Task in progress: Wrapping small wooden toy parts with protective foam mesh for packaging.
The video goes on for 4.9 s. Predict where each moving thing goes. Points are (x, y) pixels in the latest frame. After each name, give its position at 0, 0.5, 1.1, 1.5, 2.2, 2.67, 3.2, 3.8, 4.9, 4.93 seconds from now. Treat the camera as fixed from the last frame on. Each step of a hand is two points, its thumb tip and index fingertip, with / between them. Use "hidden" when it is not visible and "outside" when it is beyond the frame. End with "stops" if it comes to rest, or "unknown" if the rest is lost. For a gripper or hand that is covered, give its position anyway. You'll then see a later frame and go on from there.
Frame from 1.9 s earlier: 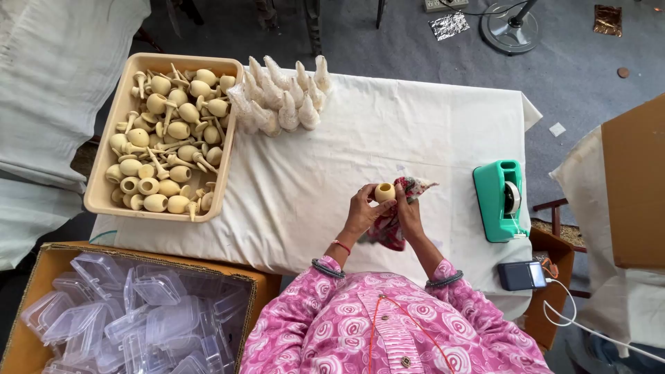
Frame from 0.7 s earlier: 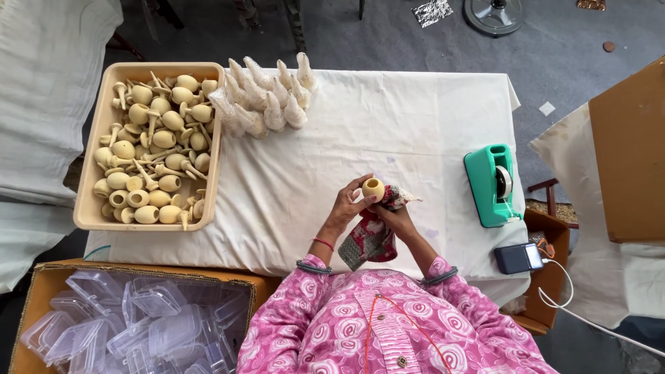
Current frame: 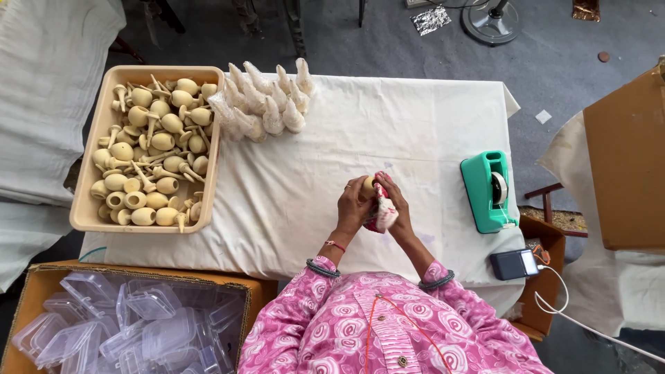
hollow egg-shaped wooden body with foot: (369, 185) (372, 190) (373, 193) (370, 192) (371, 187) (364, 190) (343, 189) (322, 187) (370, 178) (370, 178)
red and white patterned cloth: (383, 211) (379, 218) (380, 218) (380, 219) (370, 219) (374, 227) (368, 212) (374, 239) stops
left hand: (375, 197)/(367, 176) (370, 203)/(371, 180) (379, 201)/(376, 182) (378, 198)/(369, 183) (374, 191)/(374, 178) (374, 199)/(360, 169) (365, 209)/(362, 175) (311, 186)/(314, 186) (256, 212)/(254, 205) (245, 209)/(244, 203)
right hand: (373, 199)/(377, 176) (382, 195)/(379, 182) (383, 184)/(376, 180) (385, 191)/(381, 185) (372, 210)/(370, 202) (376, 204)/(376, 197) (360, 216)/(366, 187) (365, 223)/(369, 193) (383, 187)/(406, 165) (384, 190)/(405, 169)

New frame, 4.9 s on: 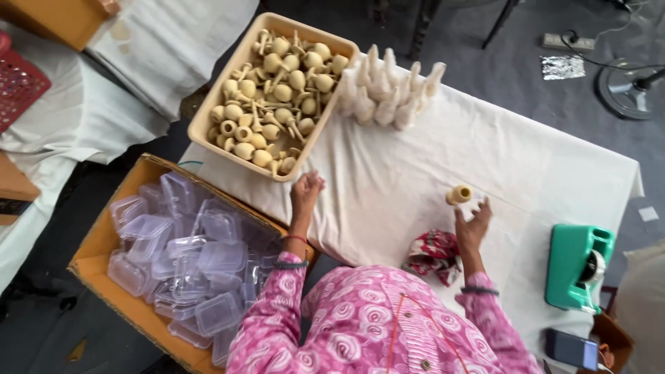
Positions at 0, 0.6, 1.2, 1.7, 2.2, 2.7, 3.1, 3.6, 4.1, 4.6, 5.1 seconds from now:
red and white patterned cloth: (434, 256) (434, 256) (446, 245) (453, 235) (444, 255) (452, 251) (452, 248) (458, 238) (441, 246) (443, 243) (450, 240)
slender wooden stem with cap: hidden hidden hidden (352, 165) (429, 207) (439, 196) (441, 192) (440, 217) (448, 211) (438, 203) (429, 215)
left hand: (318, 177)/(318, 171) (263, 151)/(260, 141) (254, 167)/(250, 166) (359, 169)/(354, 170) (435, 215)/(433, 213) (443, 198)/(448, 200) (446, 201)/(451, 202) (446, 224)/(444, 195) (432, 208)/(440, 202) (429, 203)/(425, 199) (430, 211)/(434, 224)
right hand: (454, 208)/(485, 195) (433, 250)/(442, 232) (435, 247)/(444, 231) (448, 229)/(456, 213) (428, 235)/(425, 222) (451, 223)/(443, 216) (455, 221)/(457, 215) (453, 213)/(454, 211) (441, 219)/(442, 214) (454, 218)/(452, 213) (441, 220)/(444, 204)

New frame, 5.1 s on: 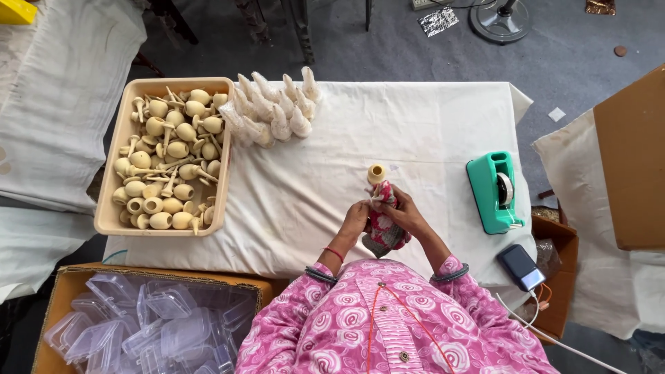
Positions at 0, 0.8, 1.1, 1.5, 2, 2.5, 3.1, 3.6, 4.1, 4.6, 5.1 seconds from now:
hollow egg-shaped wooden body with foot: (376, 175) (376, 175) (376, 175) (376, 175) (376, 175) (376, 175) (376, 175) (386, 177) (383, 182) (387, 184) (389, 185)
red and white patterned cloth: (382, 220) (403, 204) (377, 227) (382, 219) (383, 224) (407, 218) (436, 218) stops
slender wooden stem with cap: (368, 203) (370, 192) (382, 188) (367, 197) (373, 193) (366, 193) (403, 201) (433, 205) (411, 170) (416, 170) (412, 167)
left hand: (369, 198)/(378, 208) (365, 195)/(371, 194) (372, 191)/(369, 178) (379, 191)/(375, 189) (371, 187)/(372, 192) (362, 187)/(362, 187) (384, 188)/(377, 180) (395, 185)/(380, 172) (398, 193)/(384, 170) (399, 198)/(387, 172) (404, 196)/(393, 172)
right hand: (375, 203)/(373, 188) (417, 170)/(414, 172) (380, 195)/(374, 197) (373, 209)/(378, 198) (384, 197)/(382, 196) (409, 185)/(408, 185) (395, 208)/(398, 205) (421, 210)/(424, 202) (398, 175)/(401, 166) (401, 180)/(404, 170) (402, 183)/(401, 159)

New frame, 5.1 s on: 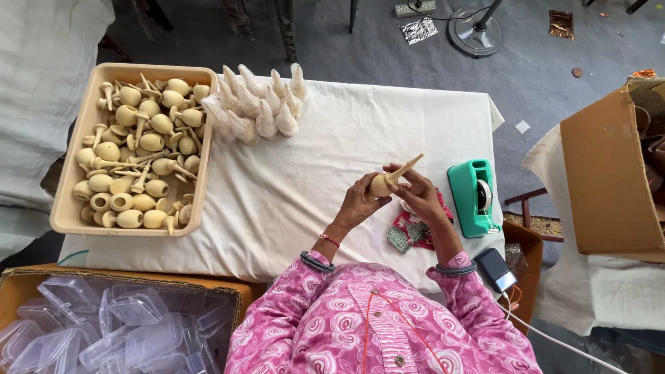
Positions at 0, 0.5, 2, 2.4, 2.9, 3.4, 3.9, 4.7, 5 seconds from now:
hollow egg-shaped wooden body with foot: (379, 186) (369, 187) (364, 184) stops
slender wooden stem with cap: (403, 169) (416, 172) (380, 218) (379, 215) (376, 215) (352, 210) (264, 215) hidden hidden
left hand: (393, 198)/(383, 173) (382, 198)/(369, 176) (199, 192)/(193, 186) (168, 179)/(161, 177) (182, 184)/(175, 175) (184, 200)/(176, 182) (224, 212)/(219, 208) (183, 196)/(181, 193) (199, 201)/(195, 196)
right hand: (393, 186)/(392, 161) (398, 179)/(402, 172) (367, 228)/(374, 221) (366, 225)/(372, 219) (363, 224)/(369, 220) (346, 226)/(351, 223) (270, 225)/(271, 221) (282, 220)/(280, 205) (294, 221)/(292, 210)

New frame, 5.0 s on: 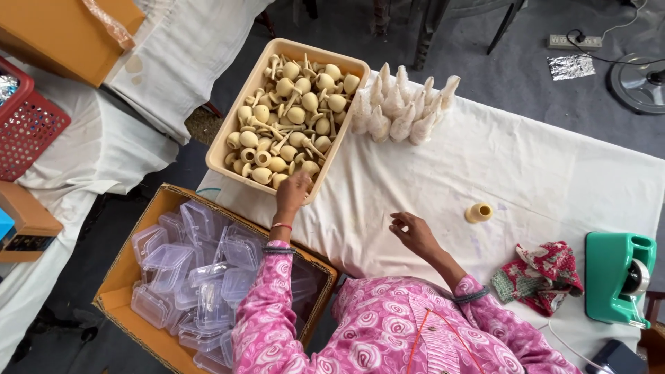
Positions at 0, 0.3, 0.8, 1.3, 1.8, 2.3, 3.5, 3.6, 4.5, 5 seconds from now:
hollow egg-shaped wooden body with foot: (478, 213) (478, 213) (478, 213) (478, 213) (463, 214) (467, 212) (484, 221) (484, 221) (476, 205) (473, 212)
red and white patterned cloth: (538, 276) (538, 276) (538, 276) (538, 276) (538, 276) (538, 276) (538, 276) (538, 276) (538, 276) (519, 260)
slender wooden stem with cap: hidden (324, 189) (405, 197) (459, 240) (481, 207) (481, 210) (501, 201) (502, 201) (487, 177) (483, 180)
left hand: (310, 179)/(307, 173) (319, 176)/(323, 167) (406, 180)/(408, 168) (449, 218)/(454, 224) (473, 228)/(464, 195) (475, 225)/(470, 203) (497, 236)/(491, 226) (497, 236)/(491, 227) (490, 219)/(482, 203) (462, 183)/(483, 211)
right hand: (391, 226)/(391, 215) (409, 228)/(410, 219) (460, 237)/(461, 230) (455, 241)/(457, 223) (473, 210)/(476, 205) (477, 213)/(480, 209) (498, 209)/(480, 204) (497, 210)/(480, 205) (511, 214)/(516, 205) (501, 252)/(543, 242)

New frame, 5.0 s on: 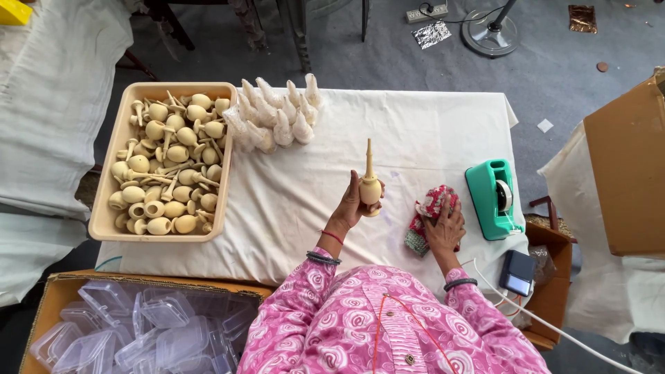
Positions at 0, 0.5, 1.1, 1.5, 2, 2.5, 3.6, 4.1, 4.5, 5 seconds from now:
hollow egg-shaped wooden body with foot: (370, 192) (371, 190) (377, 192) (381, 192) (371, 194) (369, 195) hidden (368, 194) (369, 198) (385, 191)
red and white patterned cloth: (432, 217) (410, 205) (380, 219) (386, 213) (399, 210) (386, 218) (375, 236) (390, 212) (394, 209) (397, 202)
slender wooden stem with cap: (369, 161) (372, 165) (392, 170) (394, 171) (371, 165) (368, 165) (393, 165) (371, 167) (370, 172) (406, 169)
left hand: (351, 170)/(380, 188) (358, 176)/(378, 182) (365, 180)/(367, 160) (366, 182)/(378, 180) (349, 171)/(384, 174) (351, 171)/(385, 172) (358, 177)/(360, 181) (355, 170)/(375, 186) (359, 170)/(381, 184) (385, 192)/(382, 184)
right hand: (419, 216)/(446, 193) (426, 214)/(420, 189) (388, 198)/(384, 181) (384, 203)/(385, 184) (416, 198)/(407, 186) (402, 200)/(396, 187) (369, 199)/(365, 186) (402, 185)/(398, 172) (404, 181)/(398, 168) (388, 173)/(391, 172)

